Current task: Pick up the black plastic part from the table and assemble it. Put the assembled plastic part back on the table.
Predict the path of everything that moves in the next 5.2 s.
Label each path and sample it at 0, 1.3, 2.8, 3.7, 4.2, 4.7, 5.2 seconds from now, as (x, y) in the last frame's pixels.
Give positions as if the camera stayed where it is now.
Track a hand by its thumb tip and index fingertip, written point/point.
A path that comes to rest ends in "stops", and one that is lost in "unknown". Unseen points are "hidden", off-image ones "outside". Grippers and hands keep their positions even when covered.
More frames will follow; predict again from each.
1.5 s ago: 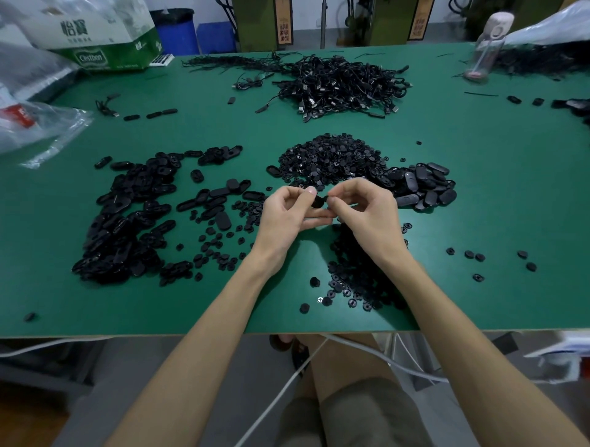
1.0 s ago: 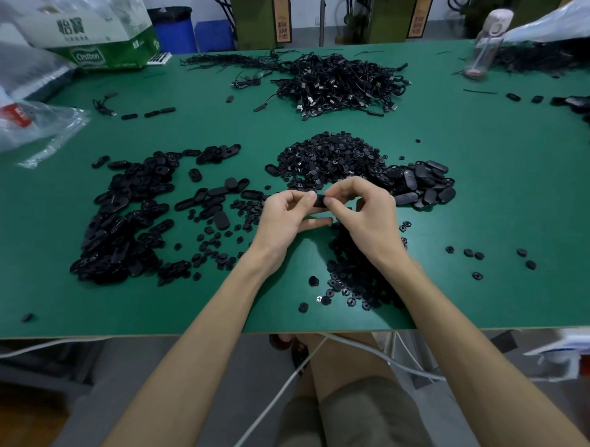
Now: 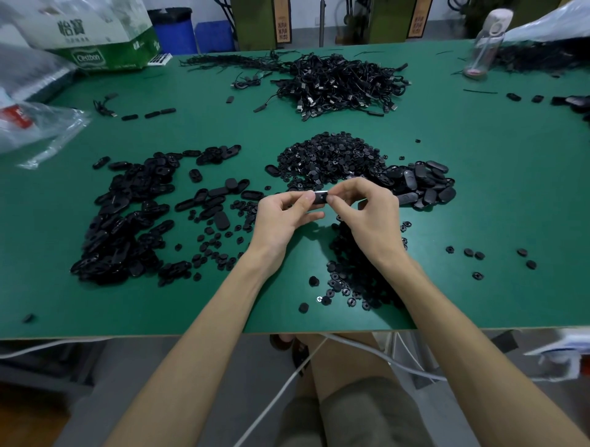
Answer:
black oval plastic shell: hidden hidden hidden (227, 188) (252, 192) (277, 196) (301, 200)
left hand: (311, 198)/(316, 199) (319, 207)/(322, 206) (190, 202)/(191, 196) (240, 191)/(238, 179) (291, 204)/(284, 203) (286, 198)/(279, 203) (325, 196)/(325, 201)
right hand: (332, 198)/(332, 196) (328, 202)/(326, 196) (383, 189)/(428, 164) (317, 211)/(315, 190) (318, 215)/(318, 202) (319, 213)/(317, 202) (330, 201)/(328, 200)

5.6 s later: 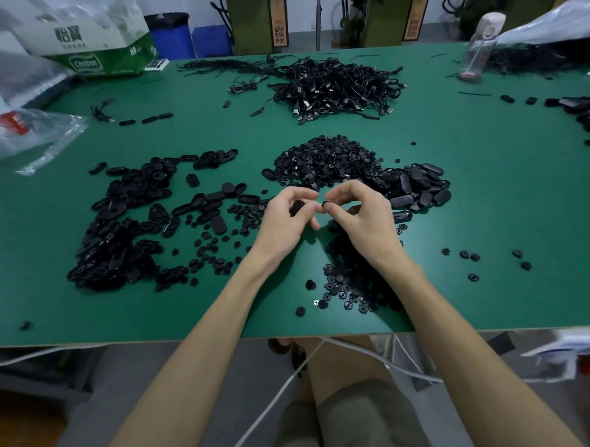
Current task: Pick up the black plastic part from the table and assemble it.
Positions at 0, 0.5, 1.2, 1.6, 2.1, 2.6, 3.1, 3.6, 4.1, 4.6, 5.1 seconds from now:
black oval plastic shell: (297, 207) (296, 197) (305, 207) (319, 206) (322, 208) (311, 201) (316, 196) (318, 201) (318, 203) (323, 201) (319, 202)
small black plastic button: (324, 205) (320, 193) (324, 194) (327, 195) (327, 196) (326, 198) hidden hidden hidden hidden hidden
left hand: (313, 206)/(316, 198) (304, 193)/(311, 190) (312, 212)/(321, 190) (302, 212)/(314, 193) (314, 210)/(319, 194) (308, 206)/(313, 193) (309, 200)/(305, 198) (317, 205)/(312, 200) stops

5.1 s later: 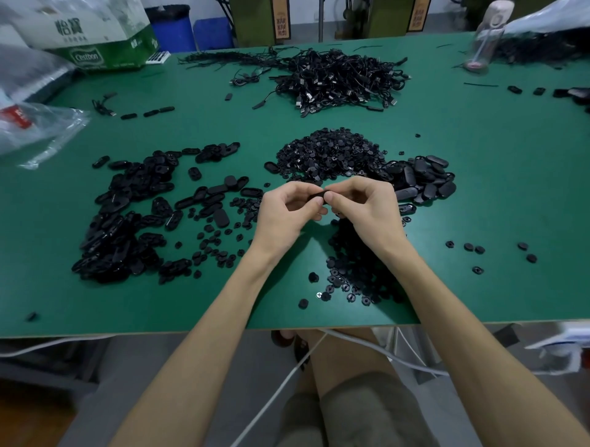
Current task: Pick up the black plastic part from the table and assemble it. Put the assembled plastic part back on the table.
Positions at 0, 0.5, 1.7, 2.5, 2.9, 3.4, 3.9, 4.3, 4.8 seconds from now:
black oval plastic shell: hidden hidden hidden hidden hidden hidden (302, 204) (289, 191) (326, 190)
small black plastic button: hidden hidden hidden hidden hidden hidden hidden (330, 190) (342, 184)
left hand: (320, 203)/(319, 194) (316, 204)/(318, 196) (152, 204)/(166, 200) (258, 196)/(253, 193) (263, 195)/(258, 194) (286, 193)/(285, 195) (323, 202)/(321, 202) (308, 189)/(314, 183) (325, 196)/(322, 185)
right hand: (328, 196)/(327, 193) (327, 200)/(325, 195) (396, 177)/(425, 159) (372, 179)/(377, 162) (360, 183)/(364, 167) (346, 193)/(342, 182) (332, 197)/(332, 191) (334, 190)/(330, 180) (346, 183)/(341, 176)

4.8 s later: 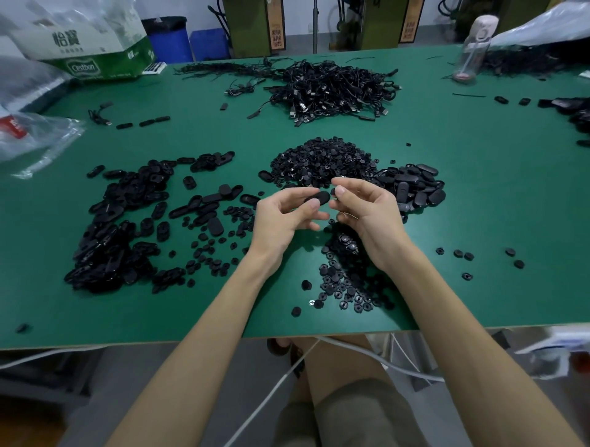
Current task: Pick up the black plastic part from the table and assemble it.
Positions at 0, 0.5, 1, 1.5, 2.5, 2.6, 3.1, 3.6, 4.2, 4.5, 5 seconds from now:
black oval plastic shell: (318, 198) (318, 196) (323, 198) (323, 196) (322, 196) (322, 198) (317, 201) (320, 199) (317, 203) (318, 206) (397, 179)
right hand: (338, 192)/(333, 184) (339, 191)/(332, 187) (332, 194)/(331, 188) (332, 194)/(331, 187) (329, 196)/(329, 190) (330, 197)/(329, 193) (329, 199)/(314, 194) (329, 197)/(324, 191) (325, 204)/(319, 199) (329, 207)/(316, 206) (391, 182)/(401, 165)

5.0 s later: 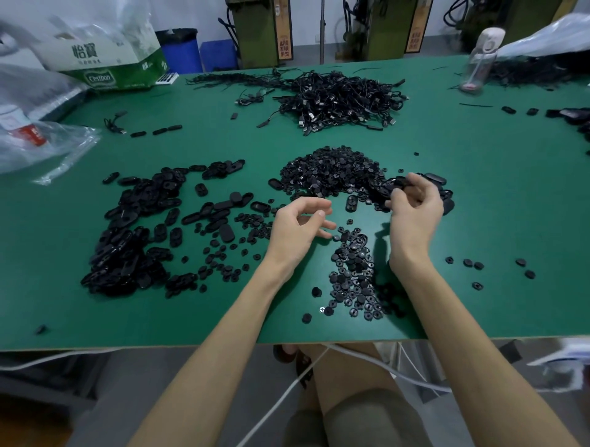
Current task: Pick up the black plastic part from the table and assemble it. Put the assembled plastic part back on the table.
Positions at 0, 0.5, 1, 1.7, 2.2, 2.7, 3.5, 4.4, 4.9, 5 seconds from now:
black oval plastic shell: hidden hidden hidden (316, 201) (319, 202) (330, 208) (331, 212) (324, 203) (329, 207) (330, 208)
left hand: (319, 215)/(325, 208) (244, 202)/(254, 186) (157, 216)/(170, 219) (316, 204)/(318, 199) (316, 209)/(321, 197) (323, 213)/(328, 201) (342, 213)/(334, 209) (320, 213)/(321, 196) (333, 217)/(331, 205) (333, 218)/(331, 205)
right hand: (400, 192)/(409, 174) (368, 194)/(366, 182) (344, 206)/(341, 200) (317, 234)/(322, 228) (329, 222)/(330, 218) (342, 200)/(342, 203) (340, 201)/(343, 200) (342, 207)/(340, 201) stops

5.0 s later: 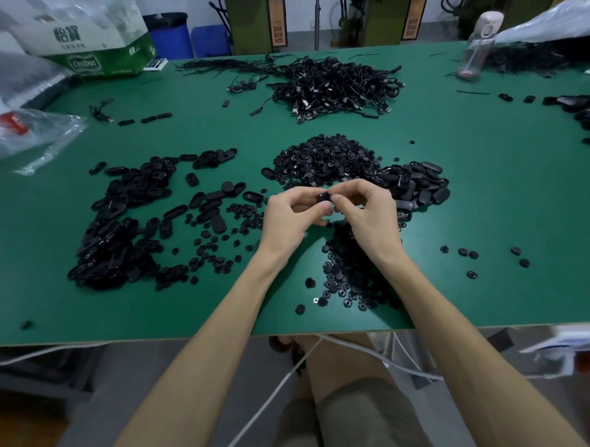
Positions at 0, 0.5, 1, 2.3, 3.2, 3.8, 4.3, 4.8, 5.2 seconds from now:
black oval plastic shell: hidden hidden hidden hidden (232, 197) hidden hidden (304, 204) (303, 202)
left hand: (327, 207)/(325, 194) (325, 205)/(326, 195) (326, 204)/(325, 198) (217, 199)/(220, 191) (236, 203)/(237, 196) (294, 210)/(281, 211) (325, 191)/(321, 205) (318, 190)/(322, 197) (307, 205)/(321, 185)
right hand: (336, 196)/(331, 193) (333, 197)/(333, 196) (329, 200)/(333, 195) (392, 179)/(398, 162) (327, 207)/(327, 204) (330, 206)/(325, 204) (324, 203)/(325, 196) (329, 200)/(329, 200) (334, 197)/(335, 193)

